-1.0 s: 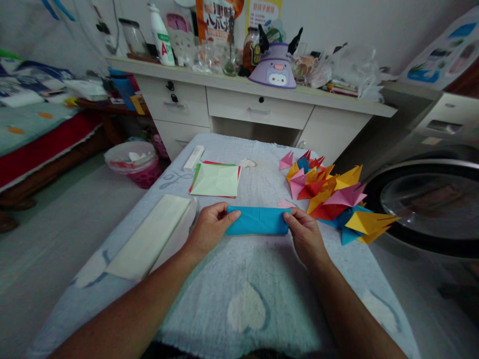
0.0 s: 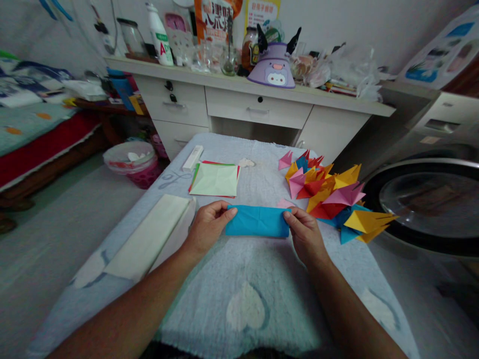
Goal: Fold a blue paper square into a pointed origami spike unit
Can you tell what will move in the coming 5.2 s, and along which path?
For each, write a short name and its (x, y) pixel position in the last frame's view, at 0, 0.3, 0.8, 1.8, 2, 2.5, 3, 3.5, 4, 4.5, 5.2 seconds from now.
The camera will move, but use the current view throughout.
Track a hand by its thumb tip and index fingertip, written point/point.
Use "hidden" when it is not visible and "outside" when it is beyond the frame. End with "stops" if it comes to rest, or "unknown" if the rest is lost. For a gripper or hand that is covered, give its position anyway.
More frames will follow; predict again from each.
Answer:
left hand: (237, 210)/(232, 217) (237, 211)/(232, 218) (238, 212)/(235, 216) (238, 217)/(236, 222) (237, 219)/(236, 221) (238, 219)/(242, 209) (246, 228)/(244, 228) (249, 232)/(245, 222) (244, 234)/(245, 224) (230, 237)/(241, 226) (224, 237)/(239, 227)
right hand: (285, 213)/(288, 223) (286, 213)/(288, 220) (286, 213)/(288, 219) (278, 215)/(278, 219) (276, 217)/(276, 220) (277, 218)/(277, 217) (271, 223)/(269, 220) (258, 227)/(270, 220) (249, 232)/(263, 220) (260, 233)/(274, 207) (284, 234)/(287, 202)

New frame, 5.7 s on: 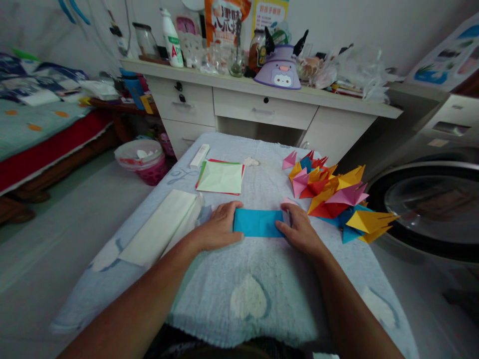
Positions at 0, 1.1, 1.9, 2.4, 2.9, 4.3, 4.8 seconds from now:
blue paper square: (258, 222) (270, 229) (267, 227) (265, 218) (263, 214) stops
left hand: (238, 234)/(243, 209) (249, 236)/(257, 240) (248, 234)/(256, 237) (241, 232)/(245, 231) (249, 227)/(248, 224) (244, 215)/(237, 214) (241, 211)/(237, 213)

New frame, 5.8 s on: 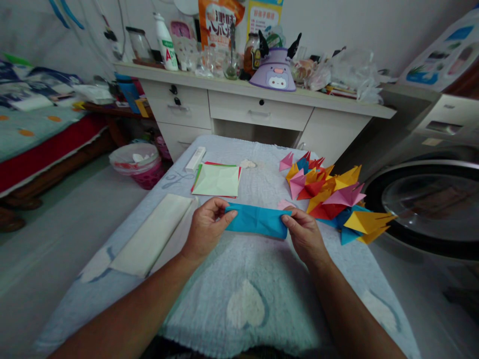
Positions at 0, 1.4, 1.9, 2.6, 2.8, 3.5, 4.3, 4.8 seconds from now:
left hand: (235, 213)/(229, 212) (235, 208)/(231, 208) (235, 209)/(231, 209) (235, 213)/(236, 215) (235, 215)/(237, 218) (240, 219)/(245, 220) (247, 233)/(247, 220) (238, 235)/(247, 222)
right hand: (283, 217)/(285, 222) (283, 216)/(285, 222) (283, 215)/(286, 222) (278, 215)/(278, 220) (277, 216)/(276, 218) (277, 219)/(272, 217) (254, 228)/(269, 220) (249, 232)/(268, 212)

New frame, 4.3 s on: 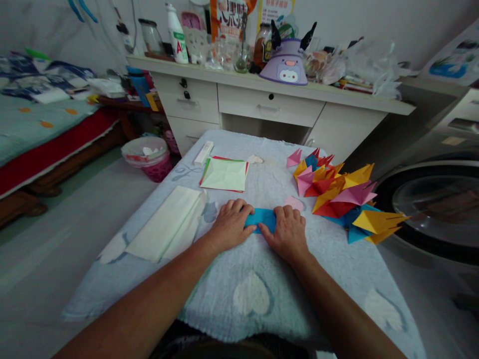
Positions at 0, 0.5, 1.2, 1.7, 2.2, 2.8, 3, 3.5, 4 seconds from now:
left hand: (253, 227)/(253, 215) (244, 228)/(253, 217) (233, 229)/(254, 220) (234, 229)/(254, 235) (250, 228)/(250, 218) (241, 231)/(245, 205) (240, 231)/(246, 207) (246, 221)/(250, 207) (245, 216)/(249, 219)
right hand: (260, 223)/(275, 216) (255, 227)/(274, 208) (285, 232)/(292, 199) (278, 226)/(281, 197) (256, 228)/(266, 200) (275, 230)/(286, 198) (285, 229)/(289, 199) (283, 217)/(283, 215) (286, 216)/(287, 216)

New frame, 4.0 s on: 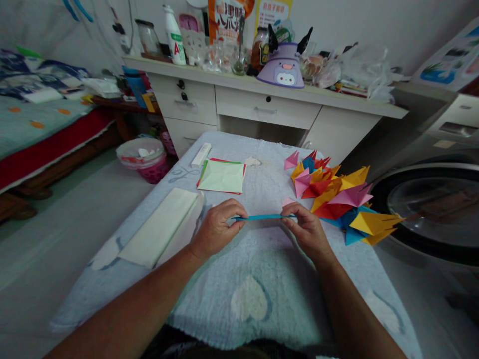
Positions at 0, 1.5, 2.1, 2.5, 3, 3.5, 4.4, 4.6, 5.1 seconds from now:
blue paper square: (263, 217) (266, 220) (260, 210) (261, 212) (260, 210) (258, 214) (261, 218) (262, 222) (262, 205)
left hand: (242, 219)/(247, 222) (269, 259)/(266, 214) (240, 211)/(242, 192) (238, 211)/(244, 198) (242, 213)/(245, 198) (237, 214)/(244, 199) (238, 214)/(245, 203) (241, 214)/(246, 204) (239, 212)/(246, 210)
right hand: (283, 218)/(285, 219) (275, 217)/(277, 227) (285, 212)/(295, 193) (287, 216)/(280, 211) (287, 217)/(281, 210) (286, 222)/(281, 221) (284, 226)/(278, 218) (287, 223)/(281, 221) (288, 219)/(285, 217)

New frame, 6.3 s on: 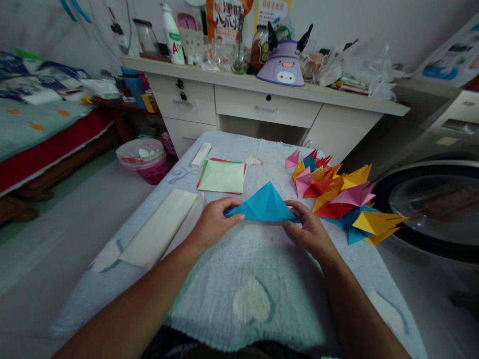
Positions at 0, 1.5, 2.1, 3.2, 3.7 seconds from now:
blue paper square: (266, 205) (266, 231) (268, 236) (264, 229) (261, 220)
left hand: (244, 216)/(245, 208) (253, 230)/(251, 233) (259, 233)/(257, 238) (254, 222)/(244, 232) (249, 217)/(245, 222)
right hand: (283, 222)/(284, 204) (275, 228)/(276, 230) (276, 225)/(278, 234) (270, 229)/(271, 226) (276, 225)/(275, 215)

